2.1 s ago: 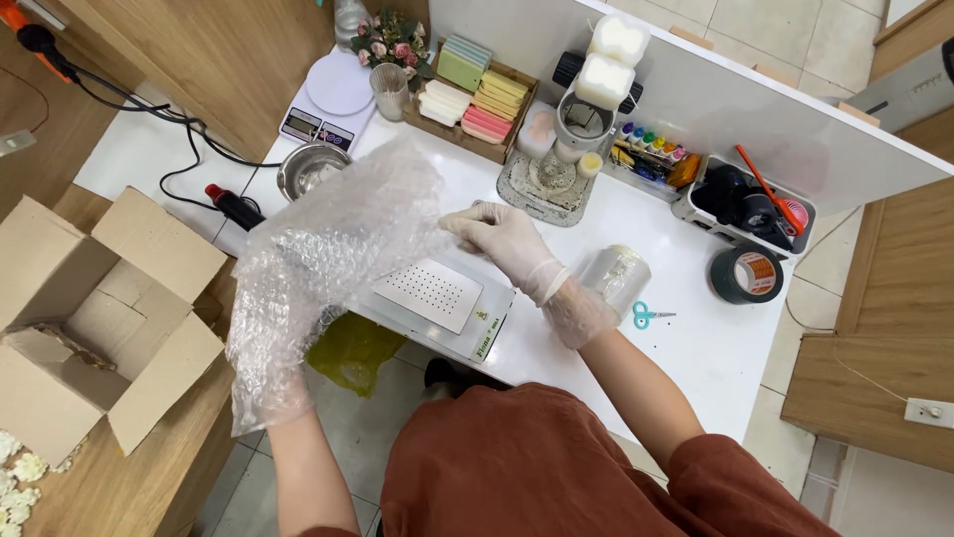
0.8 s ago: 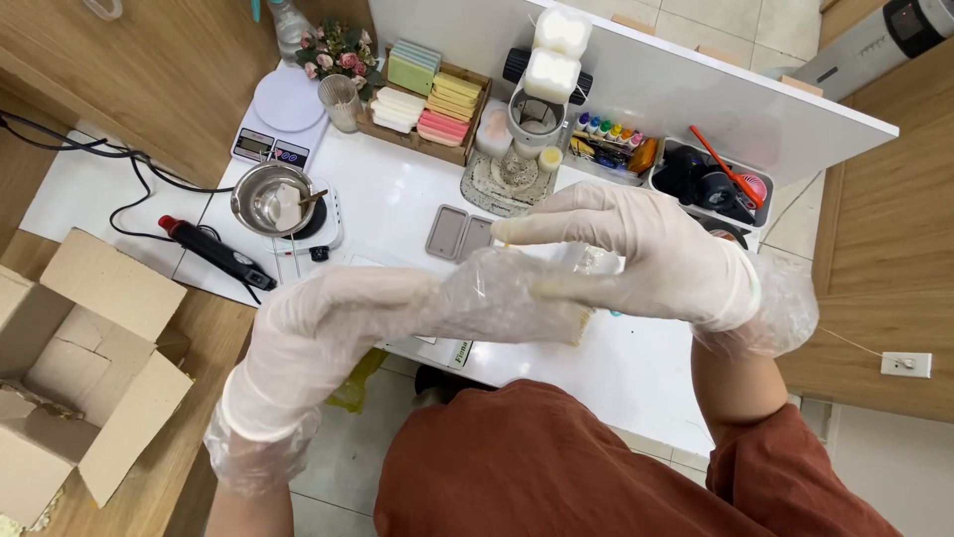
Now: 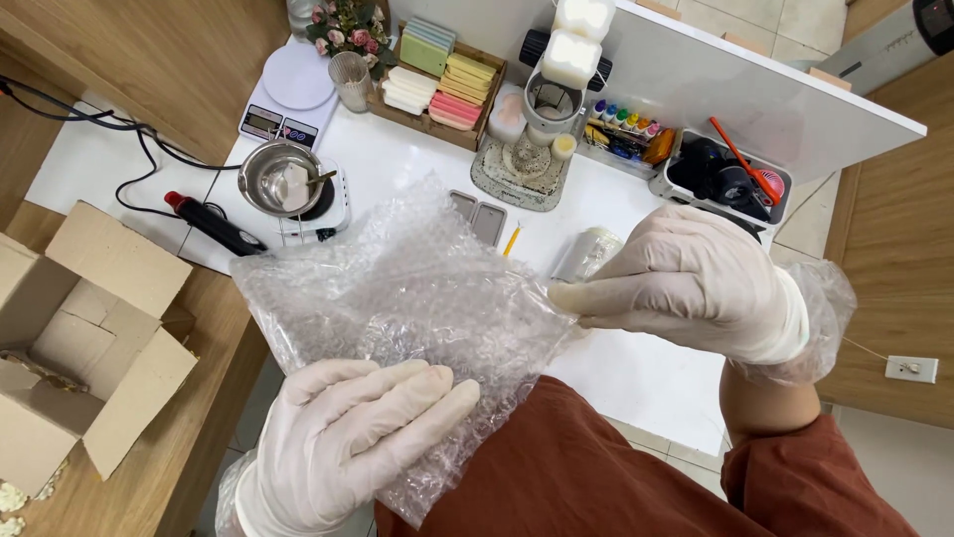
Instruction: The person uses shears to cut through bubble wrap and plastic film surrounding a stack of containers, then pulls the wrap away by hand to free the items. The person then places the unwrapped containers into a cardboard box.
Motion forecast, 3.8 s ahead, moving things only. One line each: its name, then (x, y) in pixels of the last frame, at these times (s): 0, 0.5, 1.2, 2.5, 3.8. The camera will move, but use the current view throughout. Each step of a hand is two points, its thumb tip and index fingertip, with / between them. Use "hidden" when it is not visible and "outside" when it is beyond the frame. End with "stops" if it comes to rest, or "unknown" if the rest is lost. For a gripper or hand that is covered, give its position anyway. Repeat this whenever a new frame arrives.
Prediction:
clear bubble wrap sheet: (410, 325) (432, 356) (387, 304) (463, 341) (436, 340)
left hand: (419, 434)/(464, 387) (423, 430)/(451, 372) (439, 431)/(475, 387) (384, 435)/(390, 370) (465, 479)/(494, 432)
right hand: (582, 320)/(569, 295) (546, 343)/(530, 291) (591, 256)/(592, 263) (638, 261)/(585, 195) (612, 221)/(608, 226)

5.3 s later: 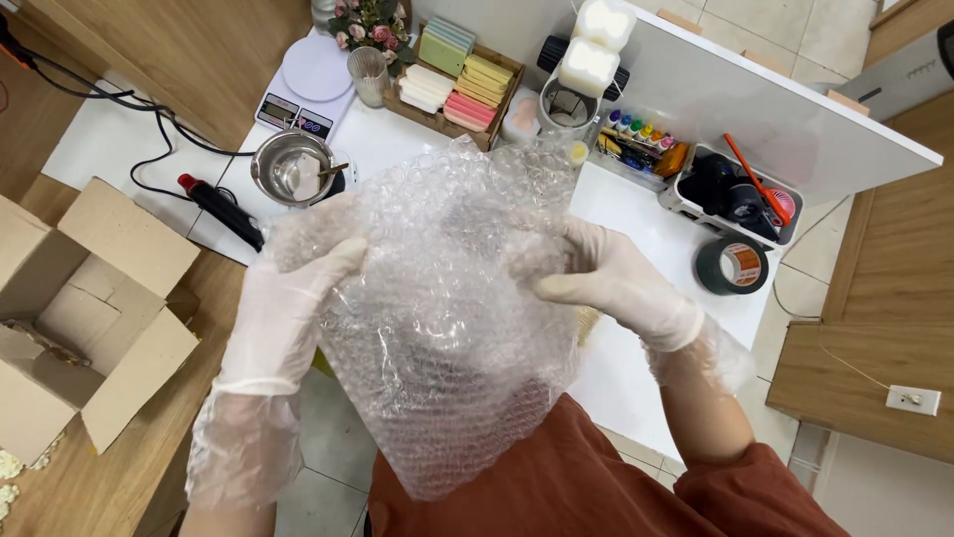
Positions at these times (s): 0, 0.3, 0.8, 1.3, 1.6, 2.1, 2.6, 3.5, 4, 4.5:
clear bubble wrap sheet: (440, 298) (464, 285) (477, 292) (498, 313) (521, 330) (542, 477) (345, 369) outside outside outside
left hand: (363, 250)/(342, 202) (323, 238)/(408, 237) (430, 328)/(438, 314) (418, 325)/(436, 276) (411, 320)/(420, 286) (441, 351)/(427, 268) (380, 330)/(333, 315) (80, 277)/outside (162, 290)/(119, 250) (150, 279)/(102, 235)
right hand: (536, 287)/(521, 234) (533, 225)/(521, 213) (529, 272)/(521, 263) (573, 270)/(550, 241) (578, 259)/(554, 232) (587, 314)/(563, 324) (467, 290)/(455, 221) (107, 266)/(114, 247) (47, 277)/(58, 233) (218, 265)/(224, 239)

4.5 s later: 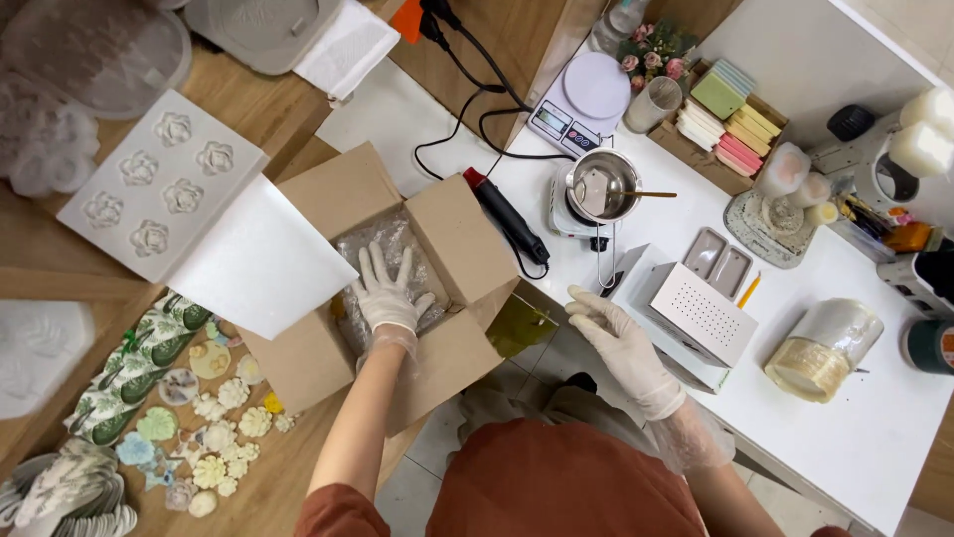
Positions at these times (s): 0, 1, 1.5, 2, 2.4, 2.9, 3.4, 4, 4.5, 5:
clear bubble wrap sheet: (388, 276) (403, 274) (384, 249) hidden hidden hidden hidden (855, 309) stops
film-wrapped stack of containers and lids: (824, 351) (824, 351) (824, 351) (824, 351) (824, 351) (804, 349) (870, 396) (895, 424) (916, 422) (911, 379)
left hand: (434, 295)/(405, 247) (430, 290)/(386, 253) (375, 260)/(346, 237) unknown
right hand: (578, 325)/(572, 297) (559, 368)/(550, 351) (635, 385)/(623, 366) (854, 424)/(850, 413) (818, 408)/(800, 406) (836, 441)/(815, 433) outside/(900, 378) outside/(914, 404) outside (843, 379)/(845, 400)

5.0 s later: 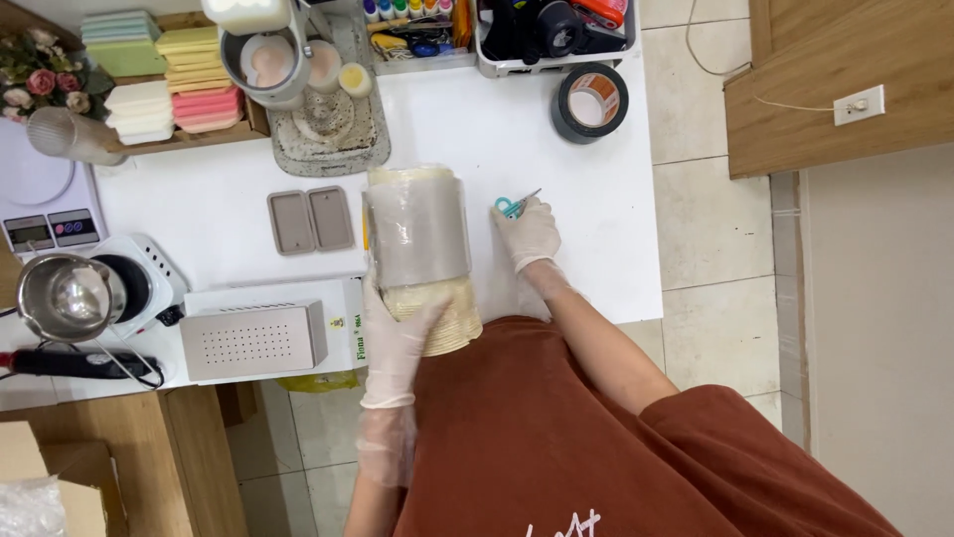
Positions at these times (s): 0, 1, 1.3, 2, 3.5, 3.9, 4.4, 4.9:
film-wrapped stack of containers and lids: (422, 257) (423, 233) (422, 241) (430, 242) (434, 236) (469, 277) (451, 267) (457, 266)
small teal-handled scissors: (516, 204) (514, 225) (519, 220) (541, 228) (550, 229) (554, 224) (546, 238) (532, 260)
left hand: (442, 298)/(399, 258) (458, 257)/(387, 224) (447, 264)/(385, 228) (418, 257)/(415, 249) (471, 274)/(371, 201) (496, 318)/(370, 226) (479, 309)/(380, 236) (485, 318)/(396, 235)
right hand: (491, 212)/(519, 218) (499, 243)/(510, 227) (505, 240)/(517, 229) (521, 238)/(550, 232) (544, 244)/(556, 237) (556, 213)/(567, 208) (480, 321)/(506, 264) (479, 282)/(513, 270)

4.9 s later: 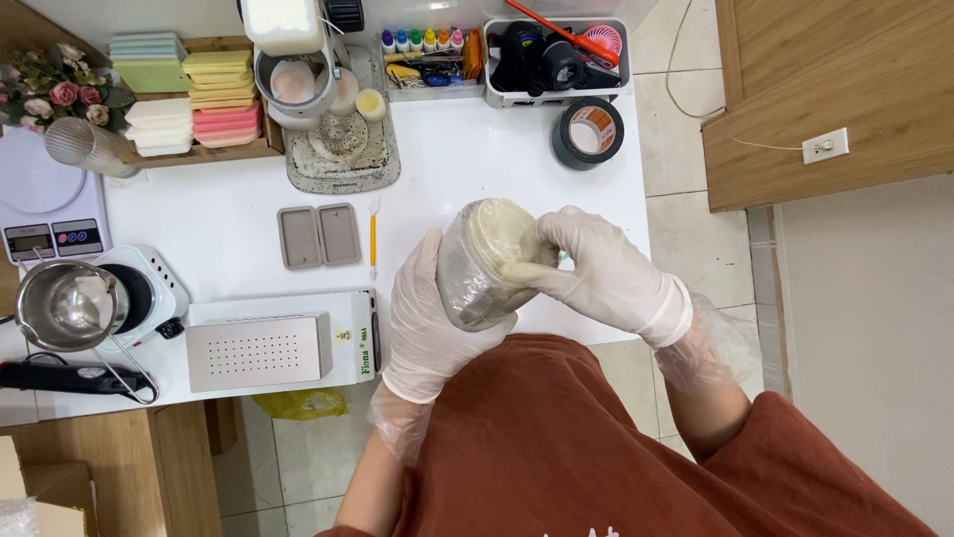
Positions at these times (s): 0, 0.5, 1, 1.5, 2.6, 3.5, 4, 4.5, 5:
film-wrapped stack of containers and lids: (486, 265) (526, 277) (554, 264) (563, 270) (540, 301) (513, 283) (494, 309) (472, 350) (477, 345)
left hand: (511, 316)/(433, 232) (540, 347)/(464, 222) (561, 337)/(549, 248) (590, 338)/(554, 187) (514, 330)/(521, 282) (481, 299)/(509, 305) (484, 311)/(496, 308) (491, 370)/(482, 319) (498, 380)/(480, 327)
right hand: (511, 277)/(543, 267) (535, 236)/(550, 245) (560, 258)/(582, 269) (523, 304)/(553, 301) (548, 204)/(551, 215) (532, 316)/(530, 190) (538, 341)/(556, 194) (509, 378)/(438, 289) (528, 384)/(468, 287)

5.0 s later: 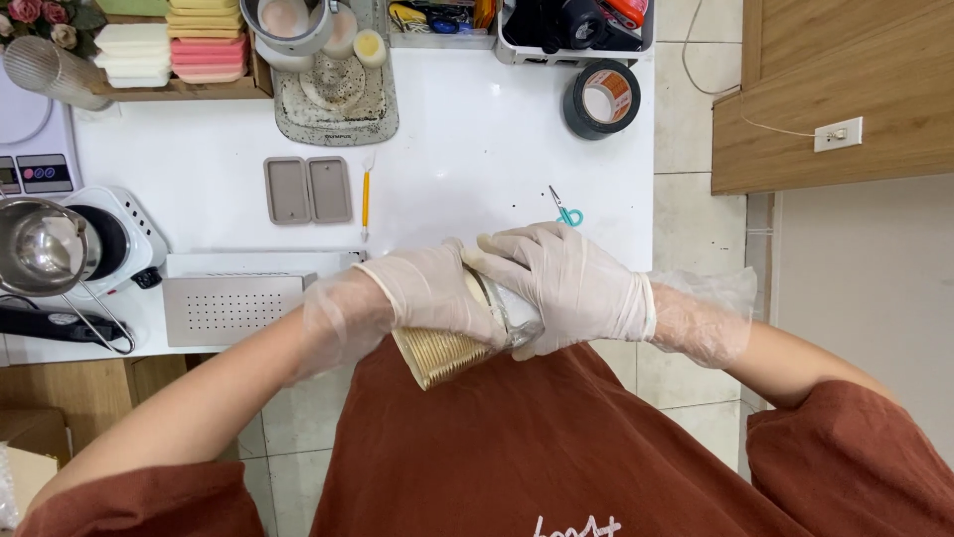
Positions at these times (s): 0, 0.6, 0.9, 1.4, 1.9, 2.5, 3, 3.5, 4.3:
film-wrapped stack of containers and lids: (477, 318) (477, 331) (518, 278) (506, 274) (497, 234) (495, 268) (501, 271) (495, 276) (479, 267)
left hand: (498, 355)/(480, 299) (518, 326)/(494, 294) (476, 321)/(462, 171) (480, 290)/(424, 224) (487, 300)/(451, 219) (484, 301)/(457, 247) (491, 288)/(477, 250) (484, 283)/(447, 276) (485, 308)/(437, 252)
right hand: (525, 362)/(472, 255) (532, 382)/(475, 249) (536, 327)/(498, 232) (541, 250)/(492, 242) (543, 183)/(497, 205) (525, 288)/(521, 224) (528, 282)/(525, 231) (522, 276)/(518, 255) (510, 299)/(503, 239)

